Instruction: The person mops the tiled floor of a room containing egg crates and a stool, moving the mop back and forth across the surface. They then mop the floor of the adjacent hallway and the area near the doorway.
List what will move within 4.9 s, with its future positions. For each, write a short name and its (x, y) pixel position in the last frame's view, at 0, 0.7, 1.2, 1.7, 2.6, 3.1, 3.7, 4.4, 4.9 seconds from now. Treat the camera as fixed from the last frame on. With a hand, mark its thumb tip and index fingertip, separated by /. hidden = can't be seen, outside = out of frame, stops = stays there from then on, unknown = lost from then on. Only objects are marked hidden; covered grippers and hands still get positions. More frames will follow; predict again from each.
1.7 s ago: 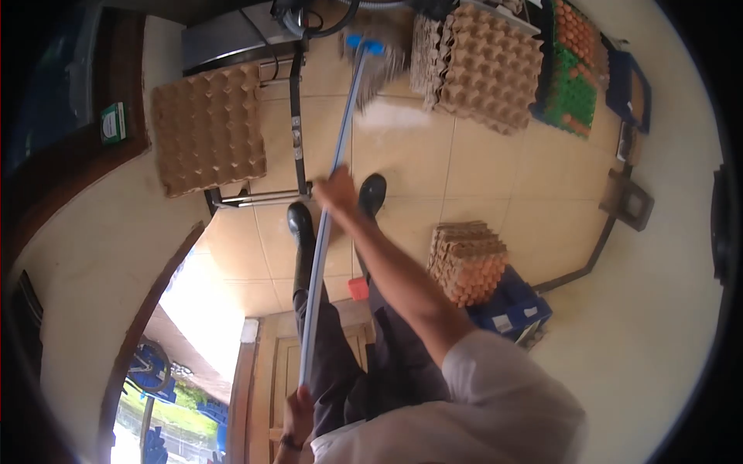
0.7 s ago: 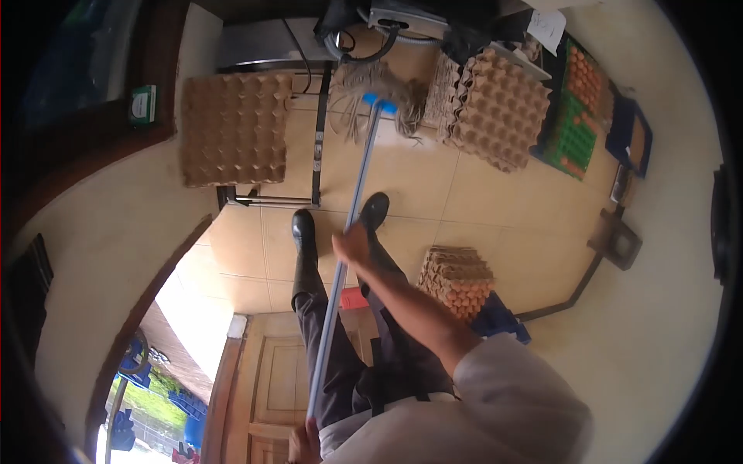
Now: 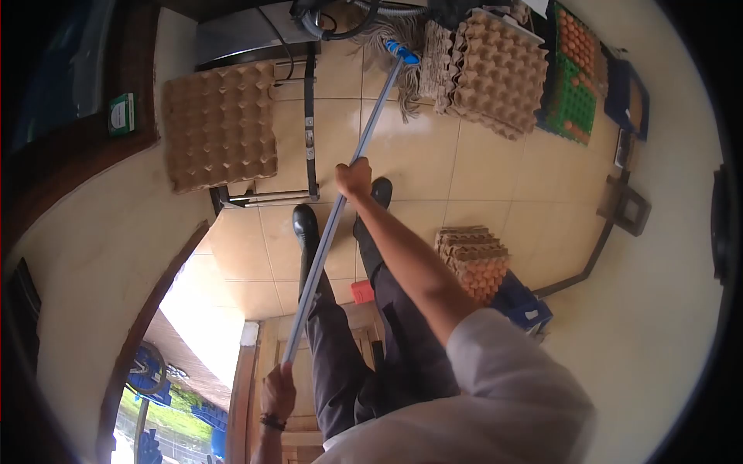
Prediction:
string mop with grey handle and blue clamp: (363, 144) (344, 174) (345, 213) (397, 219) (368, 300) (396, 300) (347, 304) (305, 325) (304, 325)
left hand: (289, 364)/(290, 379) (290, 389)/(290, 397) (224, 412)/(223, 411) (241, 413)/(246, 402) (237, 442)/(238, 455) (273, 425)/(259, 434) (236, 435)/(226, 442) (199, 434)/(190, 438) (204, 435)/(191, 435)
right hand: (345, 166)/(355, 169) (328, 195)/(340, 194) (315, 236)/(325, 235) (362, 225)/(365, 228) (340, 312)/(343, 308) (370, 296)/(372, 294) (318, 309)/(323, 305) (277, 320)/(283, 318) (278, 321)/(286, 318)

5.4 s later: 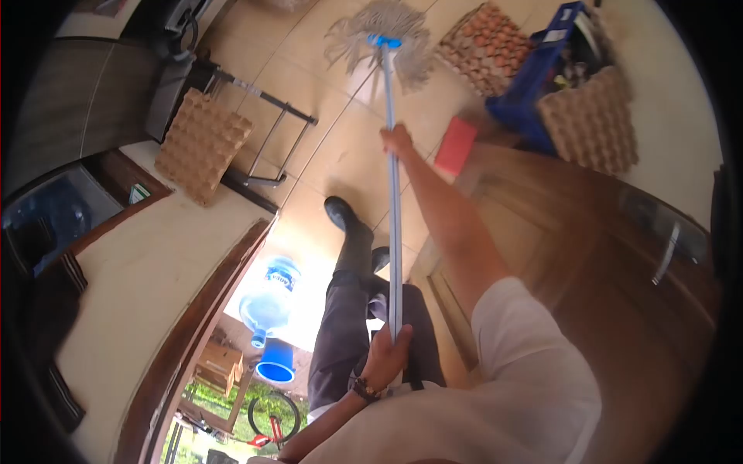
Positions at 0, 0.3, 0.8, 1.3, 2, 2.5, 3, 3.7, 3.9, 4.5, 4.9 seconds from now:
string mop with grey handle and blue clamp: (392, 162) (428, 215) (502, 387) (452, 346) (404, 219) (437, 209) (451, 213) (430, 199) (370, 146) (328, 107) (339, 88)
left hand: (407, 328)/(404, 341) (432, 332)/(418, 322) (457, 330)/(460, 285) (439, 341)/(437, 333) (384, 257)/(387, 254) (416, 250)/(420, 248) (422, 248)/(424, 247) (419, 247)/(419, 246) (350, 156)/(350, 147) (320, 121)/(317, 114) (383, 139)/(375, 135)
right hand: (380, 131)/(388, 134) (433, 292)/(440, 282) (480, 460)/(482, 444) outside (378, 444)/(380, 439) (401, 436)/(391, 441) (417, 439)/(408, 447) (485, 429)/(474, 437) (448, 353)/(437, 354) (456, 275)/(447, 280) (603, 301)/(592, 316)

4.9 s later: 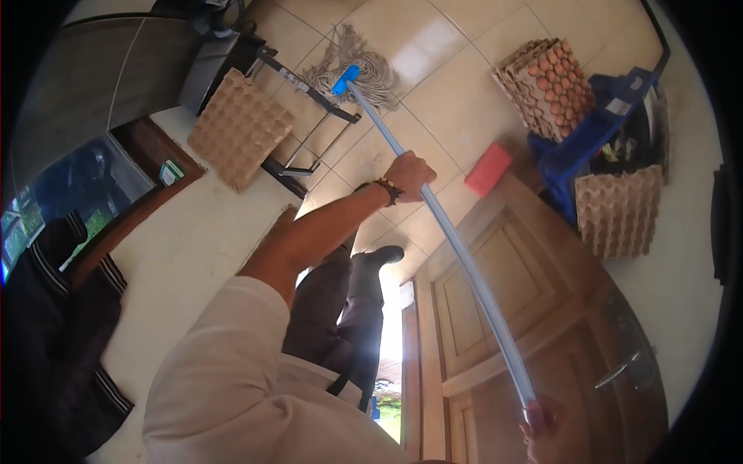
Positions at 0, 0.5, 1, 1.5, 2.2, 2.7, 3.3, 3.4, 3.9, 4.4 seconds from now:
string mop with grey handle and blue clamp: (396, 147) (400, 149) (420, 198) (412, 258) (393, 296) (378, 299) (359, 310) (359, 327) (387, 324) (404, 331)
left hand: (424, 191)/(419, 187) (427, 192)/(422, 186) (413, 234)/(416, 233) (410, 272)/(408, 270) (391, 304)/(391, 302) (376, 307)/(377, 306) (352, 316)/(355, 315) (347, 340)/(352, 340) (374, 328)/(375, 328) (389, 323)/(390, 324)
right hand: (533, 402)/(525, 405) (529, 409)/(523, 412) (417, 418)/(405, 426) (423, 429)/(412, 435) (395, 437)/(388, 443) (375, 429)/(369, 432) (346, 421)/(337, 425) (344, 429)/(334, 433) (341, 425)/(333, 431) (337, 416)/(331, 422)

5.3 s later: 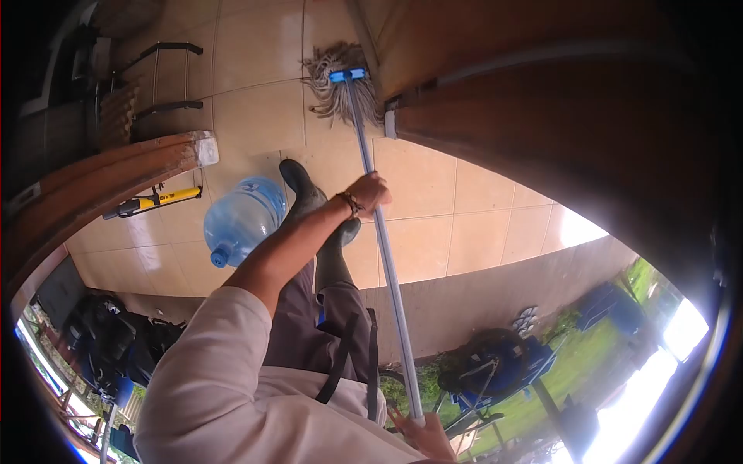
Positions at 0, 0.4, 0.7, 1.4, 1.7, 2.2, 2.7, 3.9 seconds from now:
string mop with grey handle and blue clamp: (367, 162) (394, 216) (323, 174) (335, 189) (269, 196) (326, 164) (255, 176) (233, 417)
left hand: (377, 209)/(376, 205) (406, 266)/(406, 262) (355, 214)/(353, 209) (391, 216)/(383, 216) (321, 210)/(314, 211) (391, 201)/(382, 196) (346, 189)/(339, 187) (266, 417)/(263, 414)
right hand: (399, 419)/(402, 429) (440, 449)/(445, 451) (448, 414)/(454, 413) (547, 432)/(547, 427) (499, 399)/(499, 394) (544, 444)/(552, 427) outside unknown

